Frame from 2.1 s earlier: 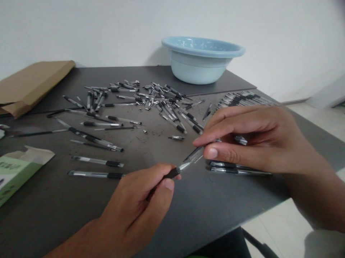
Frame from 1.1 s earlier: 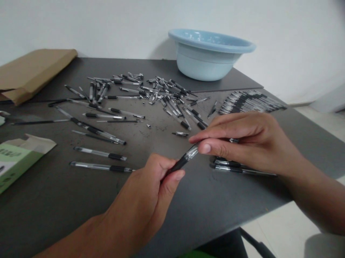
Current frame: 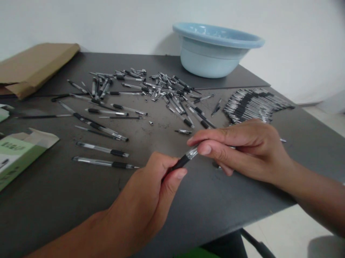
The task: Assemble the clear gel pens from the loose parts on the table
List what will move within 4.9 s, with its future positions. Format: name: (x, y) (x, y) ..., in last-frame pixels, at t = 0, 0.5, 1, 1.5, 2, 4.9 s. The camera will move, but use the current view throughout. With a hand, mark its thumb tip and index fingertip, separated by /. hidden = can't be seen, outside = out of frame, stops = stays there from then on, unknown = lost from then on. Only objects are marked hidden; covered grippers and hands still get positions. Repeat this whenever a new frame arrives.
clear gel pen with black grip: (179, 163) (179, 163) (180, 165) (181, 166) (180, 163) (275, 98)
clear pen cap with black clip: (193, 152) (191, 152) (196, 153) (200, 155) (196, 149) hidden
right hand: (200, 156)/(188, 150) (197, 158)/(184, 149) (198, 161)/(188, 156) (203, 161)/(194, 145) (216, 174)/(189, 129) (277, 95)/(277, 93)

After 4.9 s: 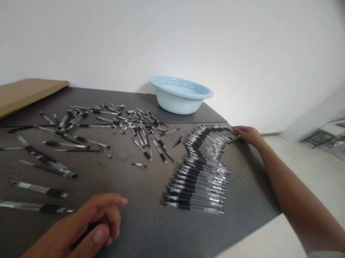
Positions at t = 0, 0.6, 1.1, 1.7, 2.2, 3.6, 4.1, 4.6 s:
clear pen barrel with black grip: hidden hidden hidden hidden (133, 123) (138, 201) (140, 213) (140, 212)
right hand: (233, 130)/(234, 128) (247, 122)/(246, 119) (185, 125)/(186, 119) (138, 127)/(141, 125) (134, 123)/(138, 124) (182, 131)/(184, 128) (185, 140)/(182, 142) (182, 140)/(180, 144)

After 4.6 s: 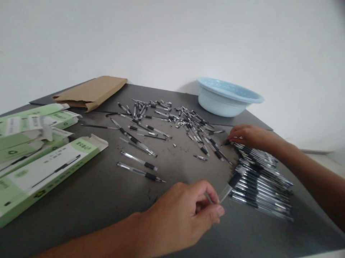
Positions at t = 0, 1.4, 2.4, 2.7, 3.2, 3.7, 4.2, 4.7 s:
clear pen barrel with black grip: (226, 191) (216, 191) (216, 189) (216, 190) (215, 188) (219, 189) (222, 195) (220, 193)
black ink refill: hidden (302, 122) (301, 124) (298, 124) (257, 139) (232, 170) hidden hidden
left hand: (222, 212)/(217, 212) (221, 200)/(218, 206) (220, 200)/(218, 206) (220, 201)/(217, 206) (220, 199)/(215, 203) (220, 200)/(215, 205) (221, 205)/(221, 209) (223, 205)/(216, 209)
right hand: (232, 140)/(228, 143) (289, 148)/(282, 145) (287, 149)/(282, 144) (284, 148)/(279, 144) (248, 166)/(254, 159) (241, 173)/(238, 165) (230, 138)/(230, 135) (229, 147)/(227, 146)

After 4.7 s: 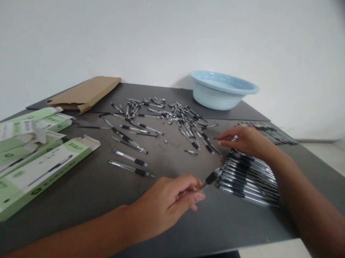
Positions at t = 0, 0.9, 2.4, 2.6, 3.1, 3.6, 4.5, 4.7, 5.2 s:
clear pen barrel with black grip: (204, 186) (196, 176) (169, 161) (171, 164) (172, 162) (178, 162) (171, 156) (170, 156) (173, 159)
black pen clip: (217, 138) (219, 137) (187, 180) (187, 180) (187, 182) (172, 187) (165, 175) stops
left hand: (204, 197)/(200, 201) (197, 183)/(198, 192) (195, 180)/(175, 179) (195, 180)/(172, 182) (195, 182)/(172, 179) (197, 186)/(173, 182) (194, 175)/(169, 177) (194, 176)/(169, 177) (195, 180)/(170, 178)
right hand: (219, 141)/(218, 140) (222, 136)/(219, 137) (201, 184)/(197, 182) (199, 182)/(196, 179) (204, 181)/(196, 165) (172, 124)/(172, 123) (171, 124)/(170, 123) (170, 125)/(170, 123) (168, 127)/(168, 125)

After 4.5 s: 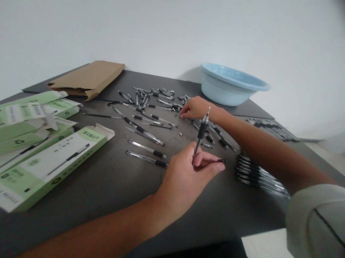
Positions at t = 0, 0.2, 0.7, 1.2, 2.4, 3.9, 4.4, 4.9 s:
clear pen barrel with black grip: (197, 146) (196, 147) (198, 150) (199, 149) (207, 173) (208, 171) (210, 168) (210, 169)
black pen clip: (222, 162) (221, 161) (221, 164) (221, 164) (233, 197) (231, 194) (236, 192) (235, 192)
silver cone pen tip: hidden hidden hidden (178, 114) (251, 139) (232, 142) (227, 138) (227, 140)
left hand: (223, 165)/(198, 167) (222, 166)/(197, 167) (223, 169)/(199, 168) (223, 171)/(200, 170) (229, 198)/(214, 194) (233, 193)/(210, 190) (254, 191)/(209, 188) (253, 192)/(209, 189)
right hand: (182, 116)/(181, 115) (182, 117)/(181, 116) (180, 120)/(179, 117) (183, 115)/(177, 116) (254, 141)/(247, 136) (252, 151)/(227, 138) (241, 142)/(220, 129) (248, 142)/(218, 134)

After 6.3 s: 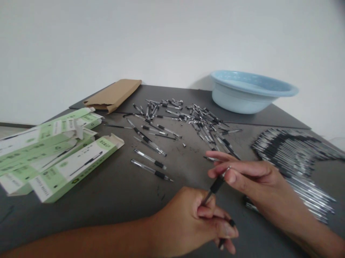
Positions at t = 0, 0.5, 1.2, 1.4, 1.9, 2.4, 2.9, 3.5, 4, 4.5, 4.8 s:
clear pen barrel with black grip: (207, 197) (208, 202) (206, 199) (208, 196) (218, 200) (213, 195) (191, 172) (177, 157) (178, 162) (176, 158) (179, 162)
black pen clip: (230, 226) (230, 227) (231, 226) (232, 220) (228, 211) (225, 202) (222, 193) (213, 172) (209, 171) (210, 169) (211, 173)
silver cone pen tip: (226, 171) (229, 178) (225, 176) (231, 175) (246, 180) (239, 173) (196, 142) (168, 125) (169, 127) (168, 122) (173, 130)
clear pen cap: hidden hidden hidden hidden hidden (190, 116) (236, 165) (235, 175) (230, 190) (223, 181) (225, 189)
left hand: (256, 237)/(203, 223) (256, 236)/(225, 247) (253, 243)/(201, 216) (242, 233)/(205, 220) (246, 243)/(236, 233) (240, 227)/(221, 231) (226, 195)/(190, 192) (213, 179)/(179, 182) (211, 177)/(182, 187) (212, 173)/(177, 181) (213, 178)/(179, 186)
right hand: (222, 176)/(213, 177) (225, 185)/(217, 182) (208, 123)/(206, 122) (195, 125)/(192, 123) (190, 123)/(188, 119) (189, 118)/(189, 117) (236, 176)/(237, 161) (237, 194)/(230, 173) (232, 202)/(227, 183) (226, 191)/(223, 176) (223, 209)/(233, 196)

